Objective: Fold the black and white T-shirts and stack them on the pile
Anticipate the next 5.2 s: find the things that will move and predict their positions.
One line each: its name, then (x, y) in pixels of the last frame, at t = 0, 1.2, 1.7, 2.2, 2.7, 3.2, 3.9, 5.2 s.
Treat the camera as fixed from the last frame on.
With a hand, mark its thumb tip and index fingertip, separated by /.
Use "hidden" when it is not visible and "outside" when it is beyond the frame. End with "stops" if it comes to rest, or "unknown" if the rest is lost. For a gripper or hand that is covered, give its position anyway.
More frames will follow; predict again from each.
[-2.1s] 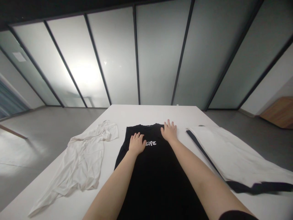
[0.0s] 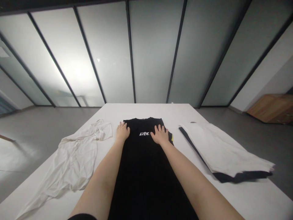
black printed T-shirt: (146, 156) (146, 159) (146, 158) (145, 164) (145, 164) (145, 163) (145, 162) (145, 153)
left hand: (128, 128)/(127, 124) (133, 147)/(127, 138) (131, 144)/(127, 139) (124, 151)/(123, 144) (123, 141)/(122, 142) (120, 138)/(117, 136) (122, 134)/(121, 135) (137, 164)/(136, 152)
right hand: (152, 132)/(156, 126) (153, 145)/(158, 137) (155, 141)/(156, 137) (160, 148)/(158, 147) (168, 144)/(167, 142) (171, 137)/(172, 134) (164, 131)/(165, 133) (159, 173)/(158, 158)

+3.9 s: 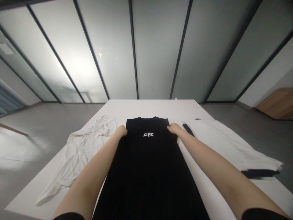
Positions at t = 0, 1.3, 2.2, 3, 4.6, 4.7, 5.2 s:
black printed T-shirt: (148, 157) (149, 149) (149, 150) (148, 151) (148, 150) (146, 150) (146, 154)
left hand: (126, 130)/(125, 130) (141, 159)/(139, 148) (160, 191)/(158, 166) (189, 178)/(184, 170) (173, 134)/(175, 132) (171, 132)/(173, 129) (154, 127)/(152, 123)
right hand: (167, 127)/(168, 129) (162, 168)/(161, 154) (166, 200)/(165, 197) (183, 160)/(183, 154) (185, 185)/(171, 163) (185, 187)/(169, 164) (175, 195)/(160, 185)

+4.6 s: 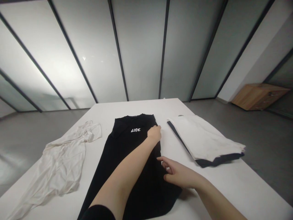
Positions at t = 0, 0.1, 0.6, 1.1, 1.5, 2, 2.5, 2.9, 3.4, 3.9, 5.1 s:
black printed T-shirt: (134, 152) (132, 151) (131, 156) (130, 156) (130, 155) (129, 156) (128, 158) (129, 158) (130, 158) (129, 158) (127, 157)
left hand: (158, 133)/(160, 130) (156, 131)/(158, 127) (140, 128)/(138, 124) (139, 129)/(140, 129) (137, 130)/(139, 130) (137, 138)/(137, 131) (138, 139)/(139, 134) (136, 138)/(139, 134) (134, 139)/(139, 134) (136, 138)/(138, 134) (152, 139)/(146, 131)
right hand: (167, 180)/(155, 161) (167, 183)/(153, 162) (157, 192)/(143, 184) (148, 204)/(139, 200) (144, 217)/(138, 207) (145, 203)/(140, 168) (146, 200)/(139, 187) (144, 138)/(140, 137) (137, 168)/(136, 153) (134, 208)/(127, 207) (158, 138)/(158, 144)

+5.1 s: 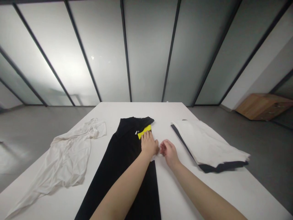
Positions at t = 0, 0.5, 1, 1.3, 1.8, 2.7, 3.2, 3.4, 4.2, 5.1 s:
black printed T-shirt: (130, 156) (126, 164) (126, 164) (126, 164) (125, 164) (125, 164) (125, 164) (126, 164) (143, 146) (143, 141)
left hand: (156, 141)/(150, 132) (157, 162)/(154, 148) (159, 162)/(154, 149) (158, 161)/(154, 149) (149, 153)/(151, 152) (159, 163)/(153, 150) (159, 163)/(153, 150) unknown
right hand: (162, 140)/(162, 146) (155, 147)/(152, 147) (153, 137)/(154, 130) (154, 131)/(155, 126) (147, 141)/(149, 133) (148, 129)/(153, 124) (156, 133)/(158, 129) (155, 137)/(155, 136) (159, 122)/(160, 115) (150, 132)/(152, 126)

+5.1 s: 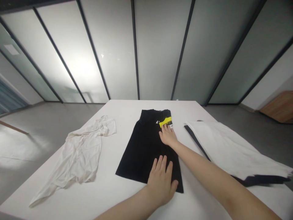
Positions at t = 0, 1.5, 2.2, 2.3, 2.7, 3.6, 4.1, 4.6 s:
black printed T-shirt: (153, 141) (161, 142) (162, 147) (161, 150) (161, 151) (162, 154) (161, 158) (161, 158)
left hand: (179, 182)/(172, 162) (141, 143)/(143, 141) (139, 144)/(139, 138) (139, 143)/(138, 137) (137, 143)/(139, 138) (135, 132)/(137, 130) (136, 134)/(138, 133) (137, 137)/(137, 135)
right hand: (160, 132)/(162, 126) (177, 155)/(176, 144) (150, 197)/(144, 182) (149, 202)/(147, 196) outside/(157, 219) outside outside (167, 160)/(171, 149)

